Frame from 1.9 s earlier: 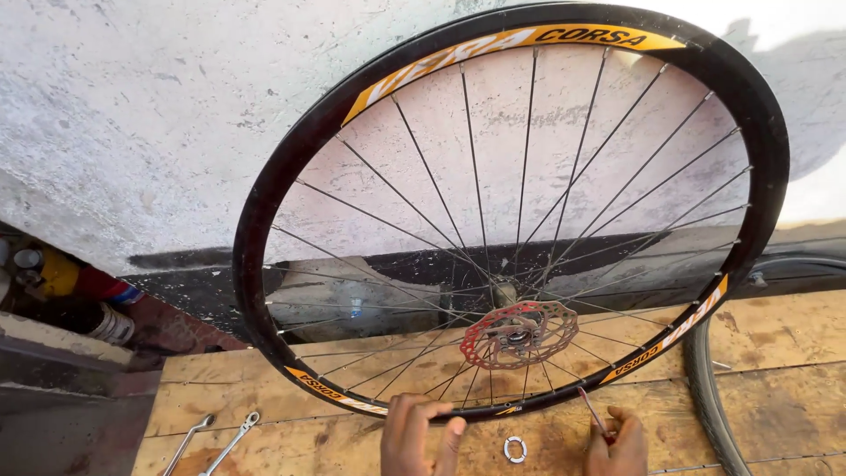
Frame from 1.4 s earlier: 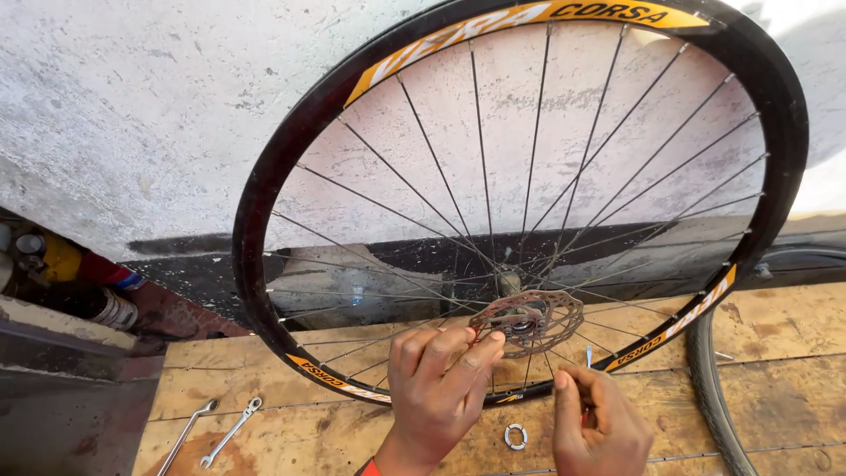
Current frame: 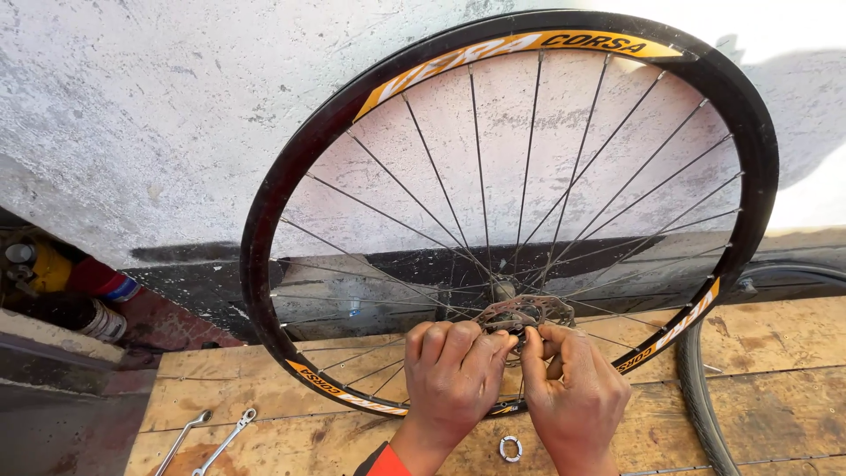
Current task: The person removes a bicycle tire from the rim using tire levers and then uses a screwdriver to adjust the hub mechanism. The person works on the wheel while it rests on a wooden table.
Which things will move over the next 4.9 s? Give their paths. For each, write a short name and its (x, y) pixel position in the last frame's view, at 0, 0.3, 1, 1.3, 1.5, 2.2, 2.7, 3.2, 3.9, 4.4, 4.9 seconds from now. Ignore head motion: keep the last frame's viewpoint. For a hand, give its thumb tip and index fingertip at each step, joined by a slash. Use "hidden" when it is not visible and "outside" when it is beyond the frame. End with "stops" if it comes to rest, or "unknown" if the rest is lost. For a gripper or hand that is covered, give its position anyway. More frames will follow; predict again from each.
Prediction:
left hand: (512, 337)/(498, 341) (515, 332)/(493, 345) (515, 336)/(498, 344) (518, 331)/(483, 356) (515, 341)/(496, 339) (516, 342)/(504, 337) (513, 343)/(505, 337) (508, 345)/(504, 342) (511, 342)/(503, 344) (516, 342)/(503, 348) (508, 370)/(489, 372)

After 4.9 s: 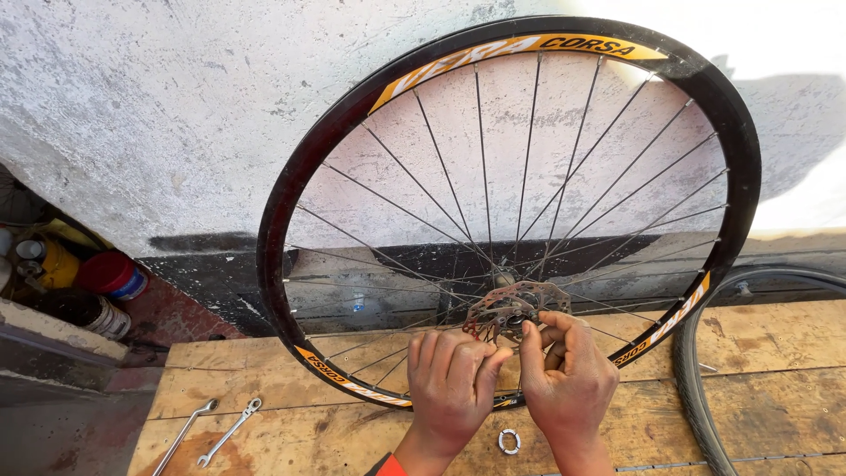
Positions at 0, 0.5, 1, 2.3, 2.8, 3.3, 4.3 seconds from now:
small dark hub ring: (517, 321) (518, 320) (518, 324) (519, 326) (500, 392) hidden hidden
left hand: (508, 349)/(489, 353) (501, 372)/(508, 362) (503, 330)/(521, 340) (504, 337)/(523, 356) (495, 360)/(511, 370) (498, 343)/(503, 327) (504, 334)/(499, 341)
right hand: (533, 324)/(542, 321) (539, 327)/(535, 319) (537, 321)/(539, 330) (534, 321)/(544, 322) (518, 384)/(526, 361) (525, 345)/(527, 344) (521, 342)/(522, 335)

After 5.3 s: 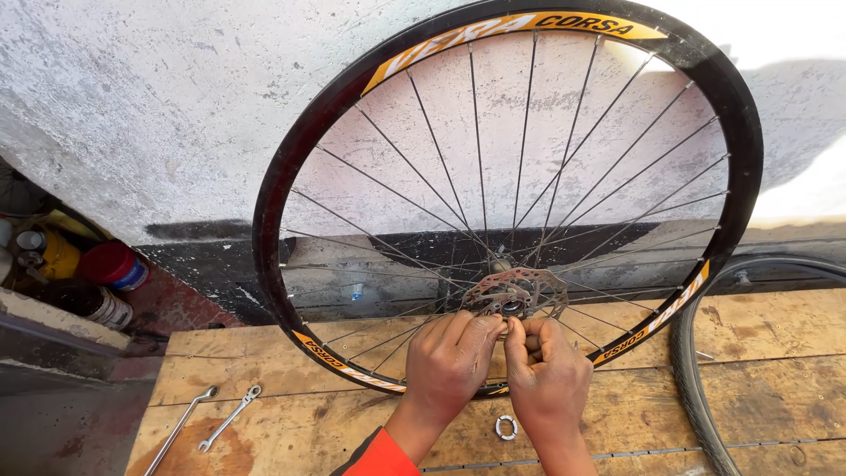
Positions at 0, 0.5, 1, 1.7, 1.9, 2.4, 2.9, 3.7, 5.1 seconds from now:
left hand: (499, 322)/(492, 328) (497, 322)/(497, 326) (502, 325)/(505, 317) (503, 322)/(495, 334) (507, 322)/(502, 324) (495, 328)/(505, 321) (497, 325)/(500, 324) (500, 327)/(504, 323) (503, 325)/(497, 319)

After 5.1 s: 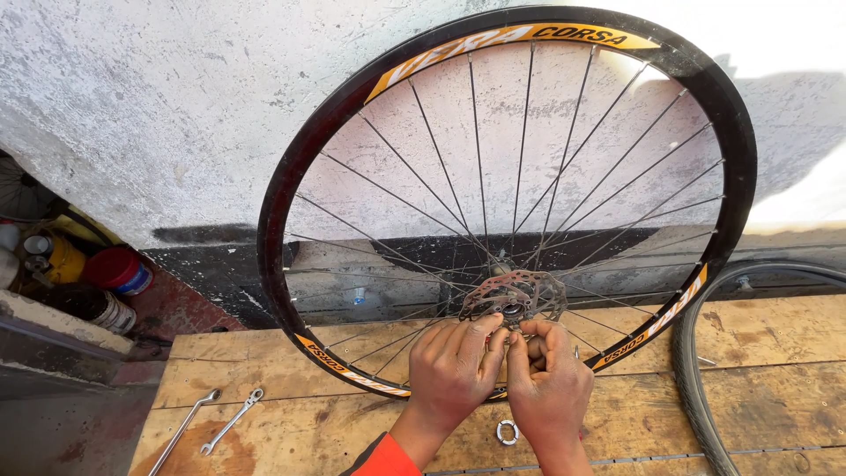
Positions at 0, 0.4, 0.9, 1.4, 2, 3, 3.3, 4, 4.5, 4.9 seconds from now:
left hand: (502, 327)/(496, 321) (501, 329)/(503, 320) (499, 329)/(502, 322) (506, 323)/(495, 332) (509, 333)/(492, 335) (471, 339)/(519, 345) (478, 346)/(517, 356) (510, 340)/(520, 356) (507, 336)/(512, 356) (508, 342)/(515, 368)
right hand: (518, 339)/(524, 334) (515, 336)/(523, 334) (516, 336)/(524, 335) (517, 337)/(525, 332) (517, 337)/(521, 331) (513, 330)/(521, 330) (509, 366)/(516, 361) (529, 318)/(536, 335) (529, 318)/(532, 335) (526, 317)/(530, 327)

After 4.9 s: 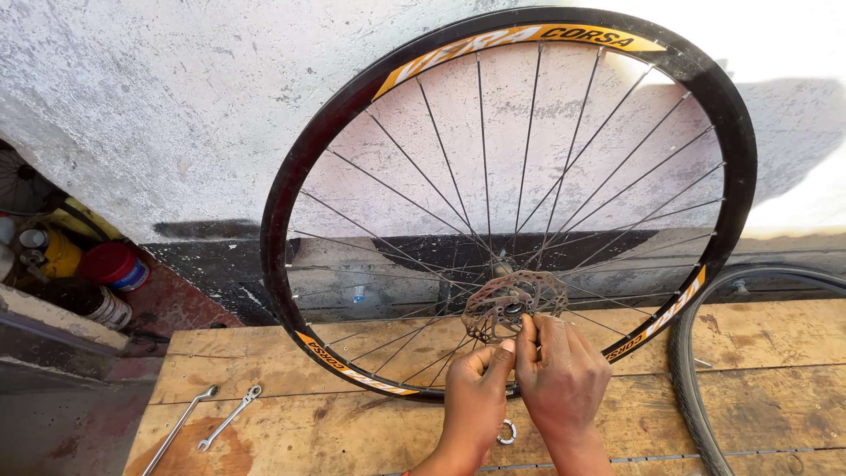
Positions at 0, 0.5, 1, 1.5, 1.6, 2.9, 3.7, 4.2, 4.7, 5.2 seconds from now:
red-handled screwdriver: hidden (571, 457) (575, 440) (576, 457) (576, 459) (577, 475) hidden hidden hidden hidden
left hand: (510, 341)/(517, 367) (486, 316)/(514, 295) (512, 306)/(506, 312) (511, 309)/(519, 299) (515, 304)/(512, 304) (538, 304)/(505, 319) (529, 305)/(515, 305) (534, 309)/(516, 300) (530, 311)/(515, 290) (526, 307)/(518, 303)
right hand: (530, 316)/(534, 327) (522, 322)/(532, 332) (535, 329)/(533, 317) (527, 330)/(532, 317) stops

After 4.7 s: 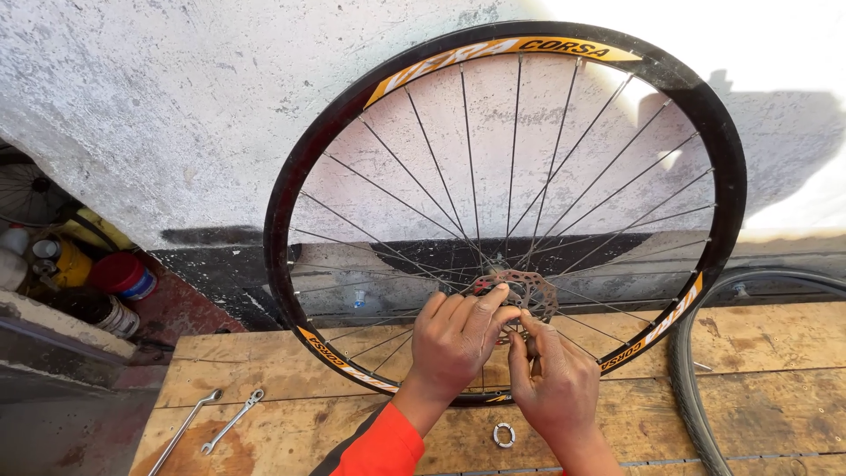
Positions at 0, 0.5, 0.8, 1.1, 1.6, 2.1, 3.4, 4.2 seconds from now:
left hand: (518, 309)/(504, 290) (514, 305)/(507, 302) (505, 308)/(507, 299) (509, 306)/(504, 303) (513, 305)/(503, 305) (521, 304)/(503, 310) (480, 330)/(504, 349) (478, 328)/(505, 351)
right hand: (517, 336)/(523, 317) (517, 336)/(525, 315) (517, 336)/(525, 314) (518, 337)/(525, 315) (518, 337)/(527, 315) (519, 337)/(527, 316) (520, 317)/(526, 330) (522, 319)/(526, 319)

